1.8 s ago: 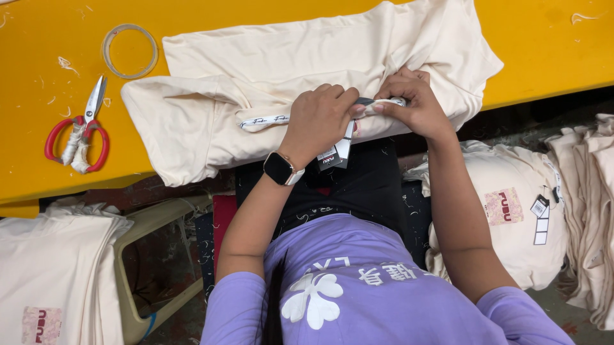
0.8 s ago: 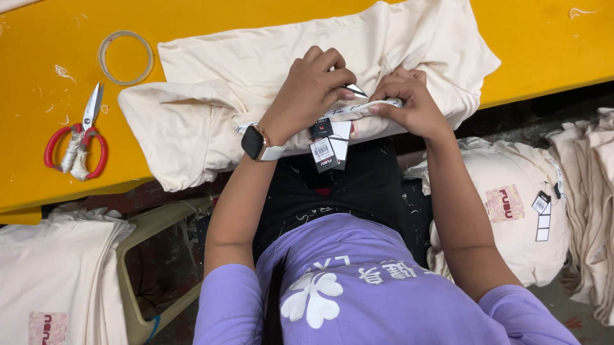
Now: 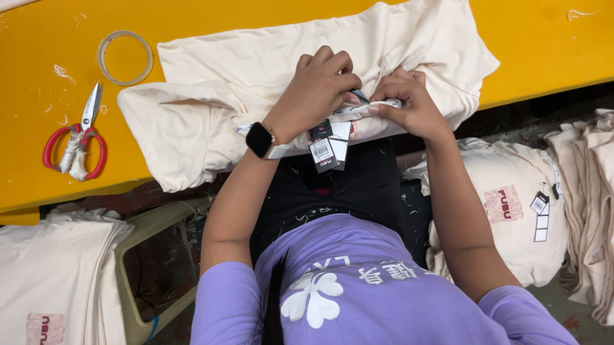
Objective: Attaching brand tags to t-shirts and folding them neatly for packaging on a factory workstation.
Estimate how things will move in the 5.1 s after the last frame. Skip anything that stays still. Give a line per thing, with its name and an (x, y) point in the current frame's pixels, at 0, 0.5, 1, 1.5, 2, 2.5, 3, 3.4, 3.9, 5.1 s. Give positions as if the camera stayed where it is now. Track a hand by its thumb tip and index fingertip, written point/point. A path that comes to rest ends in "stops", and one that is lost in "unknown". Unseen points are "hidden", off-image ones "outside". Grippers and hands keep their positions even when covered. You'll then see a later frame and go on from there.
cream FUBU t-shirt with tags: (317, 88) (316, 88) (316, 89) (316, 88) (319, 91) (305, 95) (299, 93) (295, 110) (307, 108) (302, 100)
black thread snips: (354, 93) (352, 95) (353, 92) (358, 98) (314, 76) (97, 113) (92, 120) stops
left hand: (357, 99)/(354, 92) (354, 102)/(350, 96) (354, 99)/(354, 90) (358, 103)/(358, 94) (310, 84)/(306, 67) (104, 123)/(79, 100) (383, 134)/(375, 119) (359, 163)/(353, 161) (344, 46)/(330, 53) (266, 161)/(258, 147)
right hand: (367, 112)/(371, 110) (367, 112)/(371, 110) (366, 112)/(370, 110) (366, 112)/(371, 110) (365, 118)/(372, 110) (374, 117)/(370, 101) (389, 119)/(394, 119) (395, 90)/(401, 81) (358, 144)/(353, 131) (380, 136)/(378, 124)

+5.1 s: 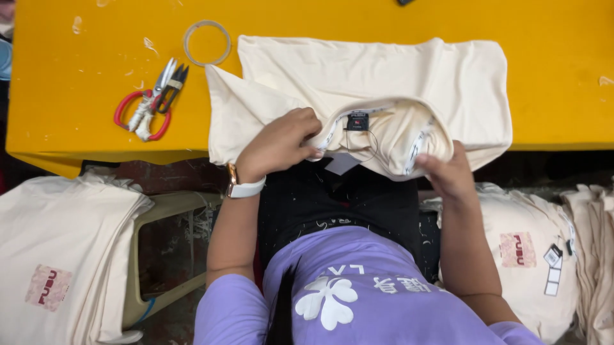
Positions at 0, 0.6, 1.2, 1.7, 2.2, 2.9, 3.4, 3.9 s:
cream FUBU t-shirt with tags: (360, 105) (364, 99) (368, 105) (368, 103) (370, 111) (376, 113) (380, 115) (403, 140)
left hand: (316, 153)/(312, 139) (330, 75)/(334, 84) (350, 160)/(361, 154) (336, 127)/(336, 126) (253, 72)/(255, 78) (311, 102)/(295, 91) (313, 99)/(299, 87) (222, 65)/(225, 60)
right hand: (423, 151)/(422, 141) (366, 125)/(364, 121) (329, 119)/(326, 114) (332, 111)/(317, 102) (343, 125)/(327, 116) (400, 123)/(408, 123) (411, 130)/(419, 128) (552, 223)/(549, 213)

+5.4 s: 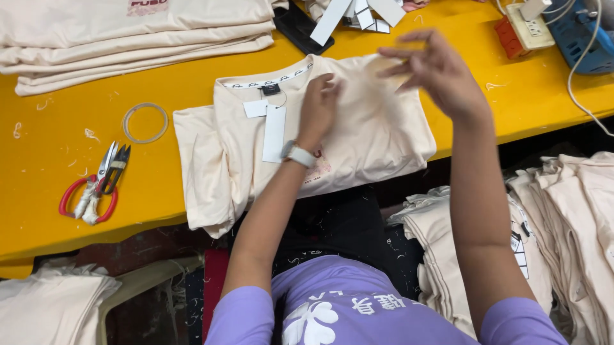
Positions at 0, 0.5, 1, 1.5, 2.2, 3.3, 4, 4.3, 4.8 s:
black thread snips: (116, 168) (116, 168) (116, 168) (116, 168) (116, 168) (116, 168) (117, 161) (127, 135) (276, 162)
thin roll of tape: (145, 123) (145, 123) (145, 123) (145, 123) (145, 123) (145, 123) (145, 123) (143, 122) (293, 142)
left hand: (336, 88)/(334, 77) (319, 130)/(308, 109) (295, 143)/(300, 137) (304, 128)/(306, 125) (287, 169)/(288, 153) (266, 175)/(271, 148) (134, 160)/(109, 158) (148, 138)/(126, 132) (292, 161)/(285, 156)
right hand: (425, 70)/(414, 55) (385, 100)/(373, 86) (356, 109)/(337, 95) (329, 150)/(330, 122) (401, 162)/(391, 162) (409, 168)/(399, 161) (325, 146)/(358, 109) (348, 164)/(375, 142) (302, 159)/(306, 143)

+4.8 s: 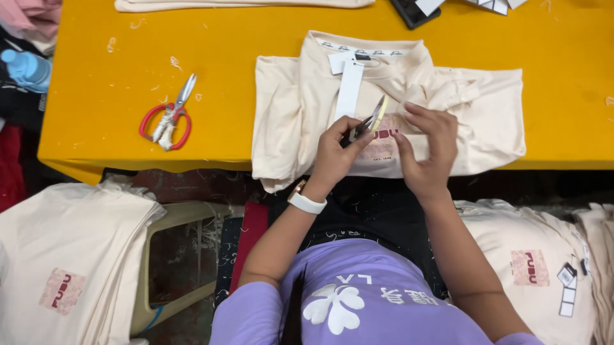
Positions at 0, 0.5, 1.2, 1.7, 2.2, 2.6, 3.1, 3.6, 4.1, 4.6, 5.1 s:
cream FUBU t-shirt with tags: (384, 113) (384, 113) (384, 113) (384, 113) (384, 113) (384, 113) (386, 114) (384, 116) (385, 117) (377, 113) (391, 101)
black thread snips: (357, 131) (358, 151) (363, 136) (281, 96) (391, 183) (404, 137) (452, 76) (452, 87) (398, 64) (219, 91) (212, 104)
thin roll of tape: (377, 115) (371, 131) (368, 138) (256, 73) (222, 70) stops
left hand: (371, 134)/(365, 127) (372, 153)/(366, 148) (366, 143)/(360, 132) (286, 115)/(284, 98) (390, 187)/(403, 182) (418, 151)/(422, 145) (463, 98)/(462, 86) (458, 104)/(458, 95) (401, 73)/(393, 51) (223, 93)/(218, 80) (286, 91)/(270, 84)
right hand: (393, 133)/(403, 117) (386, 120)/(383, 125) (379, 127)/(379, 130) (407, 163)/(402, 153) (399, 188)/(392, 187) (449, 156)/(446, 141) (448, 99)/(467, 78) (437, 113)/(467, 88) (446, 120)/(467, 96) (523, 106)/(544, 88) (362, 58)/(368, 38)

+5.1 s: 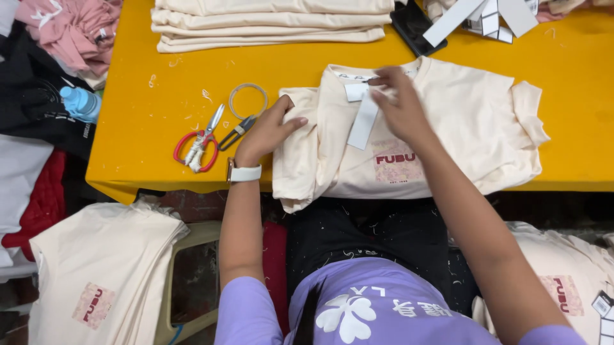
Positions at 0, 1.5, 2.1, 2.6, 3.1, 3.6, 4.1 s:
cream FUBU t-shirt with tags: (403, 129) (404, 133) (407, 137) (407, 137) (402, 136) (402, 137) (403, 143)
left hand: (305, 123)/(290, 117) (361, 115)/(357, 103) (365, 119)/(369, 114) (347, 203)/(354, 195) (328, 190)/(331, 175) (326, 190)/(321, 163) (350, 203)/(343, 177)
right hand: (375, 92)/(379, 75) (388, 197)/(376, 177) (397, 191)/(403, 188) (387, 195)/(391, 180) (445, 182)/(436, 180) (461, 185)/(447, 170) (464, 194)/(440, 175)

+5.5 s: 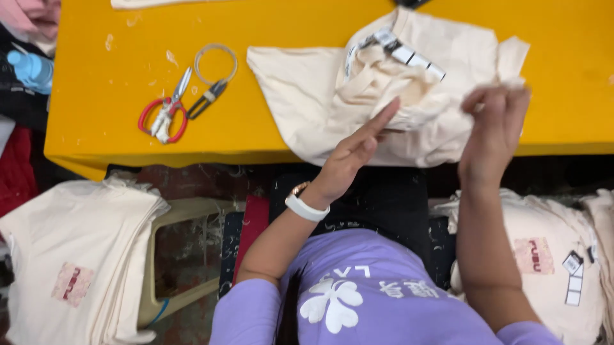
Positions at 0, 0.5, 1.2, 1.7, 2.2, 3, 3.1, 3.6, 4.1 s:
left hand: (379, 143)/(398, 113) (377, 154)/(380, 123) (398, 131)/(399, 126) (386, 125)/(384, 124) (385, 131)/(384, 124) (387, 131)/(380, 130) (383, 126)/(377, 126) (384, 133)/(381, 124) (217, 99)/(197, 90)
right hand: (493, 107)/(479, 108) (413, 140)/(424, 121) (393, 142)/(412, 125) (391, 143)/(410, 123) (389, 144)/(408, 122) (388, 143)/(408, 118) (387, 143)/(407, 118) (385, 145)/(405, 118) (376, 139)/(393, 110)

